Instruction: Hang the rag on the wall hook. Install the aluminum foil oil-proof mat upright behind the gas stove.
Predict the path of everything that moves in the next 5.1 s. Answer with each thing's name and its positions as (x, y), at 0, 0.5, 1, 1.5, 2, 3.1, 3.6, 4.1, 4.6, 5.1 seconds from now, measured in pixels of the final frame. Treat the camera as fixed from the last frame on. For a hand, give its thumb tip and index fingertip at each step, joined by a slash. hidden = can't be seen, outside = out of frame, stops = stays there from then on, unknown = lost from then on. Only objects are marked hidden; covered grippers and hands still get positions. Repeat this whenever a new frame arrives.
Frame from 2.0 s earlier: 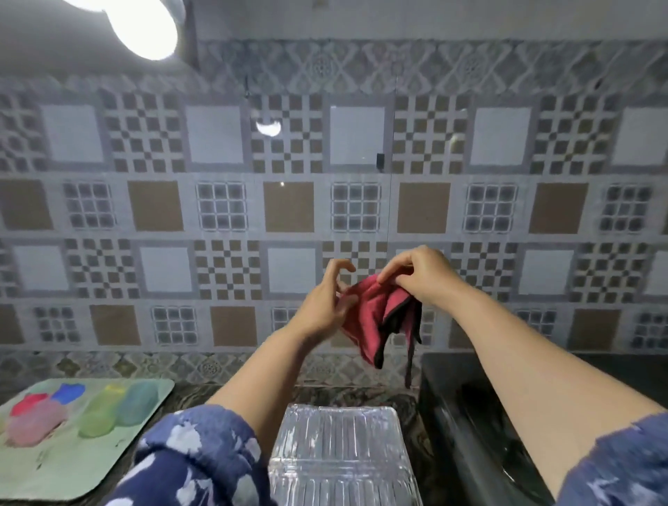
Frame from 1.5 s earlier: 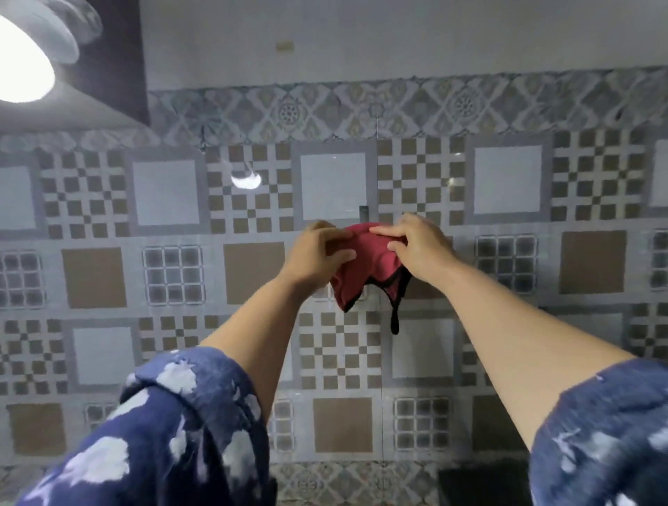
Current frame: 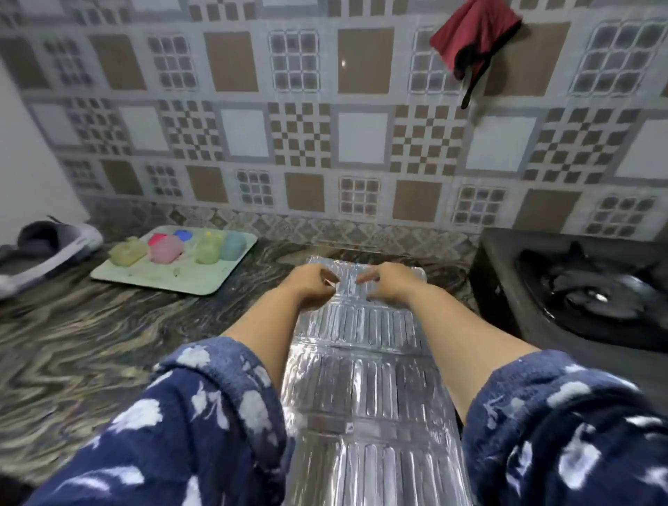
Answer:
ribbed aluminum foil mat: (365, 391) (364, 423) (369, 441) (362, 398) (332, 301) (306, 261) (327, 217) (416, 189) (497, 181) (517, 199)
left hand: (333, 288)/(338, 281) (272, 439)/(272, 415) (272, 485)/(255, 451) (260, 388)/(248, 336) (268, 238)/(285, 195) (256, 198)/(274, 167) (279, 164)/(296, 126) (381, 141)/(398, 112) (472, 130)/(496, 104) (492, 152)/(519, 129)
right hand: (366, 297)/(355, 282) (303, 412)/(283, 408) (270, 413)/(247, 413) (283, 318)/(267, 315) (333, 205)/(315, 201) (372, 177)/(352, 173) (404, 126)/(383, 127) (503, 105)/(481, 101) (598, 109)/(580, 105) (604, 147)/(590, 142)

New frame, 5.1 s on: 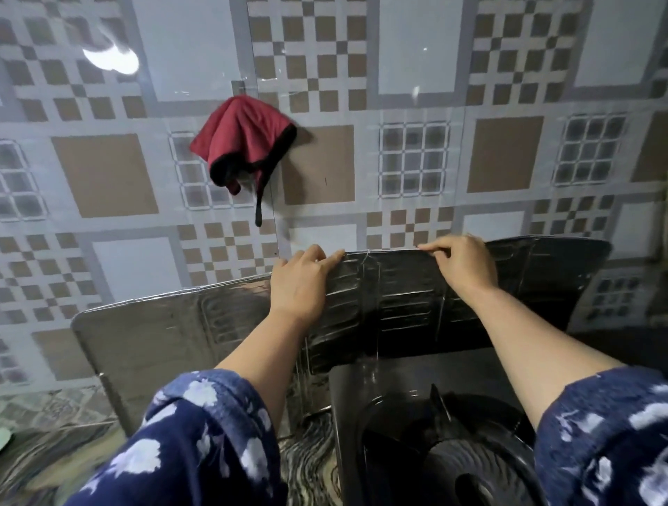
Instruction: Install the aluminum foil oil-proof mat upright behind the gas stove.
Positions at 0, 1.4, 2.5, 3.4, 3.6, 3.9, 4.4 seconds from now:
ribbed aluminum foil mat: (365, 318) (394, 318) (388, 313) (400, 326) (398, 320) (395, 318) (392, 321)
left hand: (315, 270)/(339, 240) (323, 267)/(331, 261) (290, 280)/(298, 261) (308, 305)/(311, 275) (293, 306)/(307, 281) (305, 299)/(316, 273) (321, 307)/(324, 277)
right hand: (434, 250)/(419, 244) (389, 255)/(386, 246) (369, 249)/(359, 246) (345, 267)/(334, 260) (370, 264)/(356, 251) (372, 256)/(356, 256) (370, 262)/(352, 256)

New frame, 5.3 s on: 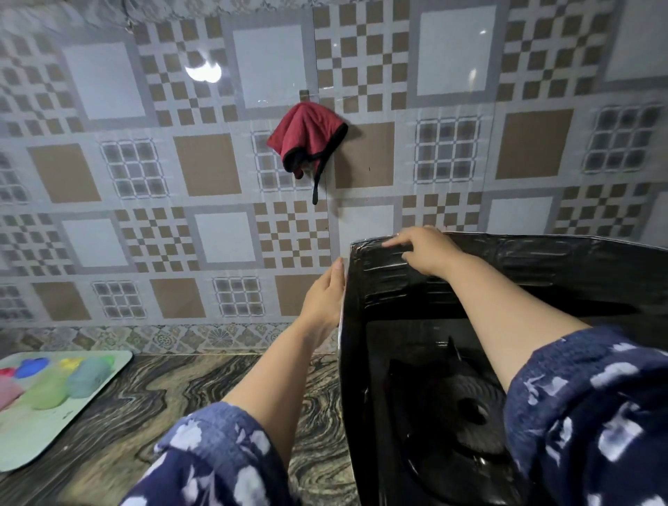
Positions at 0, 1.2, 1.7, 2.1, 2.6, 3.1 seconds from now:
ribbed aluminum foil mat: (417, 292) (428, 320) (449, 309) (449, 308) (450, 308) (442, 309)
left hand: (339, 260)/(344, 257) (330, 485)/(318, 403) (360, 449)/(361, 416) (372, 442)/(360, 376) (354, 455)/(380, 391) (363, 473)/(361, 400)
right hand: (409, 254)/(379, 244) (428, 500)/(408, 460) outside/(412, 459) outside/(412, 459) outside/(411, 460) outside/(412, 459)

